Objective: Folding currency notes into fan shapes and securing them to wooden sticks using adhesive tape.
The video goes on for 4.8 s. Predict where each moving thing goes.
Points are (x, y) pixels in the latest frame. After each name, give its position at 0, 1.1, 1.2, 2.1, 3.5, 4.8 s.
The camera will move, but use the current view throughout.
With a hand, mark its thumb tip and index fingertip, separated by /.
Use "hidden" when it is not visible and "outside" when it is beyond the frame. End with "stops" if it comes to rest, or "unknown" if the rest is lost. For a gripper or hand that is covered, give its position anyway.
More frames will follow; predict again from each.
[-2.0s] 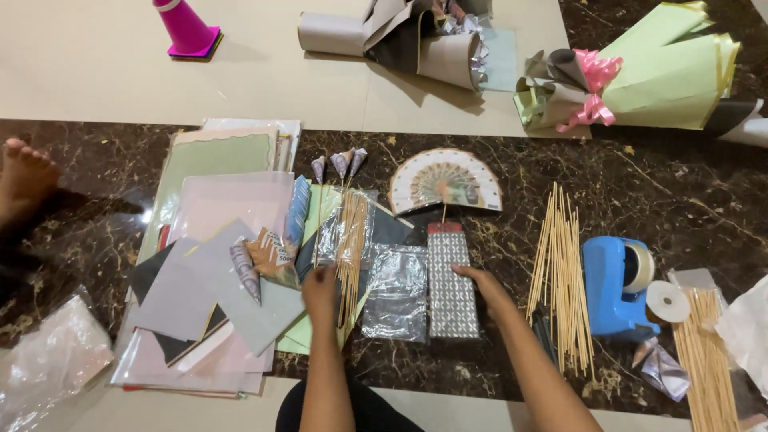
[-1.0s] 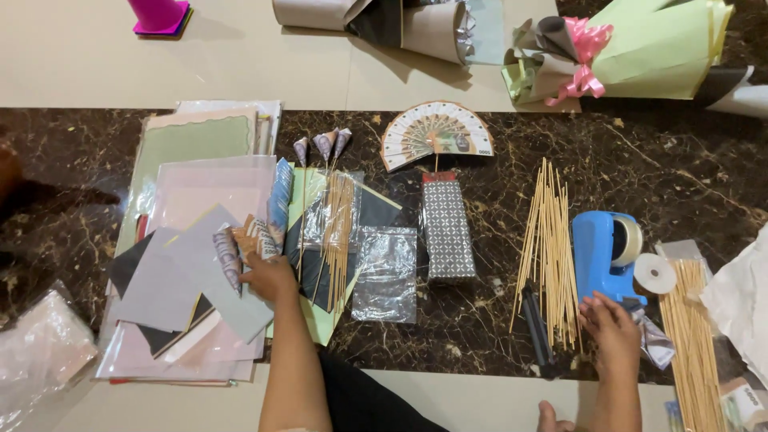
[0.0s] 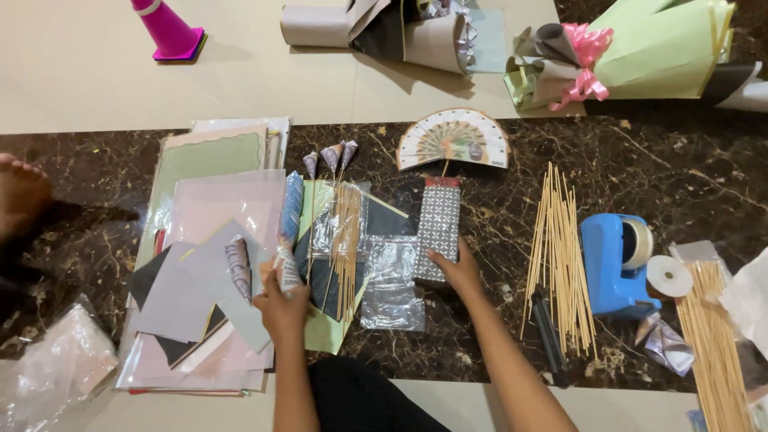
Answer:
banknote fan on a stick: (454, 138) (430, 131) stops
stack of orange banknote cones: (281, 269) (520, 263) (524, 259) (508, 264) stops
folded orange banknote cone: hidden hidden (497, 298) (484, 279) (468, 259) (473, 274)
wooden stick: hidden hidden hidden hidden (556, 297) (551, 330)
left hand: (302, 290)/(274, 272) (506, 327)/(488, 260) (508, 319)/(484, 267) (472, 277)/(482, 259) (471, 263)/(468, 260) (477, 292)/(477, 278)
right hand: (424, 253)/(452, 234) (527, 273)/(550, 250) (531, 267)/(559, 245) (538, 294)/(544, 290) (559, 293)/(555, 292) (506, 307)/(503, 303)

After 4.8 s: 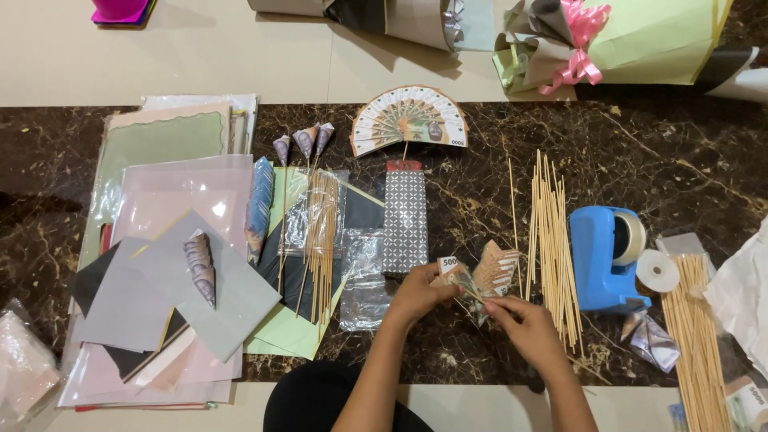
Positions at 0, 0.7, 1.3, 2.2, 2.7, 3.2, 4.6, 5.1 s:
wooden stick: (534, 332) (536, 331) (535, 337) (531, 320) (541, 307) (544, 302) (553, 310) (532, 322)
left hand: (458, 294)/(458, 278) (462, 291)/(458, 279) (461, 289)/(459, 283) (457, 286)/(457, 279) (453, 279)/(451, 272) (453, 274)/(451, 270) (456, 278)/(454, 273) (461, 285)/(461, 274)
right hand: (488, 309)/(485, 304) (490, 310)/(487, 301) (644, 287)/(639, 295) (640, 313)/(635, 313) (675, 333)/(676, 335) (470, 285)/(473, 277) (471, 286)/(473, 279) (508, 289)/(517, 267)

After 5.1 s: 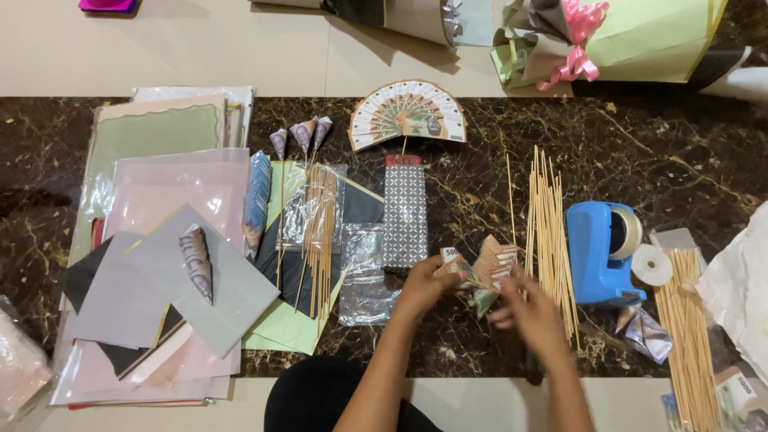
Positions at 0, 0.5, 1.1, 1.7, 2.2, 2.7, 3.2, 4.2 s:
folded orange banknote cone: (456, 265) (468, 277) stops
wooden stick: (528, 314) (528, 327) (530, 331) (527, 332) (538, 341) (537, 341) (535, 336) (526, 347)
left hand: (459, 278)/(458, 268) (466, 285)/(464, 277) (463, 286)/(460, 282) (458, 277)/(462, 279) (457, 277)/(463, 280) (459, 279)/(467, 284) (461, 276)/(468, 275) (468, 281)/(461, 263)
right hand: (505, 282)/(513, 260) (632, 276)/(628, 284) (631, 307)/(632, 311) (607, 318)/(615, 322) (480, 292)/(483, 284) (475, 291)/(485, 274) (473, 293)/(474, 284) (461, 310)/(478, 266)

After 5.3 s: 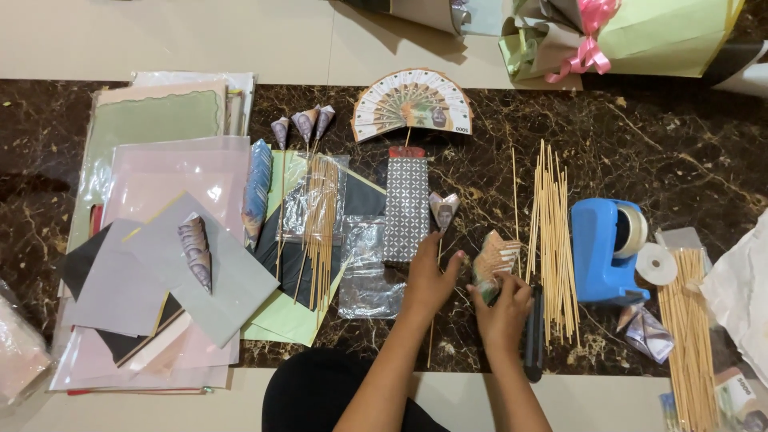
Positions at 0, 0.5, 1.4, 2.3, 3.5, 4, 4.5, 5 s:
folded orange banknote cone: hidden hidden (487, 295) (461, 261) (467, 265) (468, 265) (464, 260) (463, 262)
wooden stick: (516, 214) (516, 214) (516, 214) (516, 214) (571, 285) (562, 283) (552, 301) (551, 306)
left hand: (459, 256)/(440, 234) (455, 260)/(446, 238) (490, 310)/(487, 299) (456, 265)/(450, 262) (464, 269)/(466, 266) (473, 287)/(474, 263) (468, 277)/(464, 261) (468, 280)/(465, 263)
right hand: (470, 290)/(497, 276) (470, 314)/(491, 274) (498, 327)/(515, 300) (523, 273)/(524, 269) (536, 293)/(531, 290) (514, 282)/(517, 279) (504, 288)/(505, 282) (504, 289)/(503, 283)

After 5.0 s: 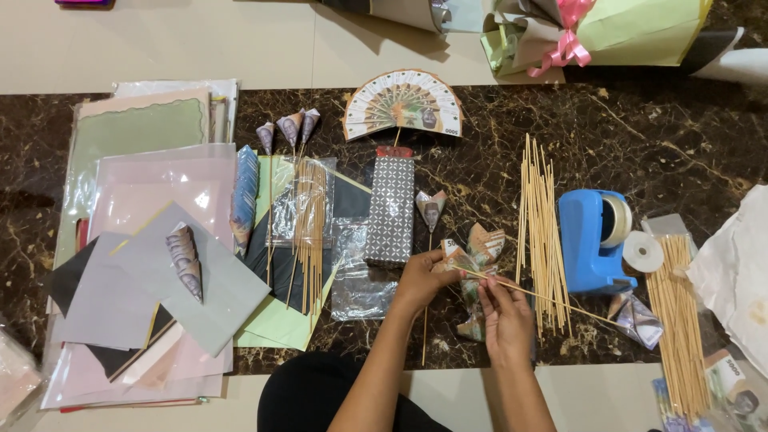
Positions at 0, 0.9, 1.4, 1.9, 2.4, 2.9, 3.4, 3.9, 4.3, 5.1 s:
folded orange banknote cone: (455, 258) (448, 271) (451, 276) (449, 272) (443, 256) (444, 253) (445, 255) (445, 255) (448, 257) (461, 267)
wooden stick: (542, 298) (500, 330) (501, 335) (502, 327) (535, 303) (538, 298) (538, 298) (540, 305) (540, 304) (520, 320)
left hand: (461, 276)/(457, 259) (450, 294)/(452, 280) (452, 298)/(453, 283) (449, 293)/(452, 281) (449, 273)/(443, 257) (446, 271)/(447, 257) (449, 272)/(449, 258) (451, 272)/(451, 257) (453, 274)/(452, 257) (457, 281)/(459, 264)
right hand: (496, 283)/(495, 278) (638, 285)/(649, 285) (624, 276)/(625, 272) (624, 297)/(619, 300) (624, 298)/(631, 298) (467, 274)/(469, 266) (467, 276)/(471, 266) (468, 281)/(472, 269) (467, 282)/(467, 260) (588, 290)/(594, 272)

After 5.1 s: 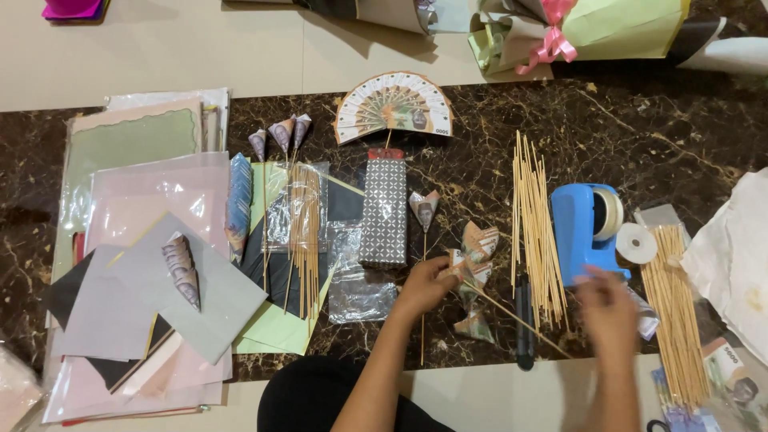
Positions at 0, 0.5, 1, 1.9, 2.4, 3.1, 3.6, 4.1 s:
folded orange banknote cone: (457, 268) (463, 278) (463, 281) (461, 270) (458, 267) (459, 268) (457, 266) (432, 268)
wooden stick: (516, 318) (518, 335) (518, 349) (525, 319) (530, 313) (527, 320) (523, 324) (487, 327)
left hand: (453, 282)/(455, 265) (456, 286)/(454, 271) (456, 287)/(454, 275) (452, 270)/(458, 273) (451, 268)/(454, 265) (452, 272)/(460, 270) (450, 266)/(457, 264) (434, 264)/(422, 244)
right hand: (582, 286)/(587, 268) (623, 256)/(622, 263) (632, 270)/(632, 275) (602, 283)/(602, 281) (467, 280)/(470, 272) (462, 285)/(463, 276) (454, 285)/(456, 261) (497, 343)/(498, 342)

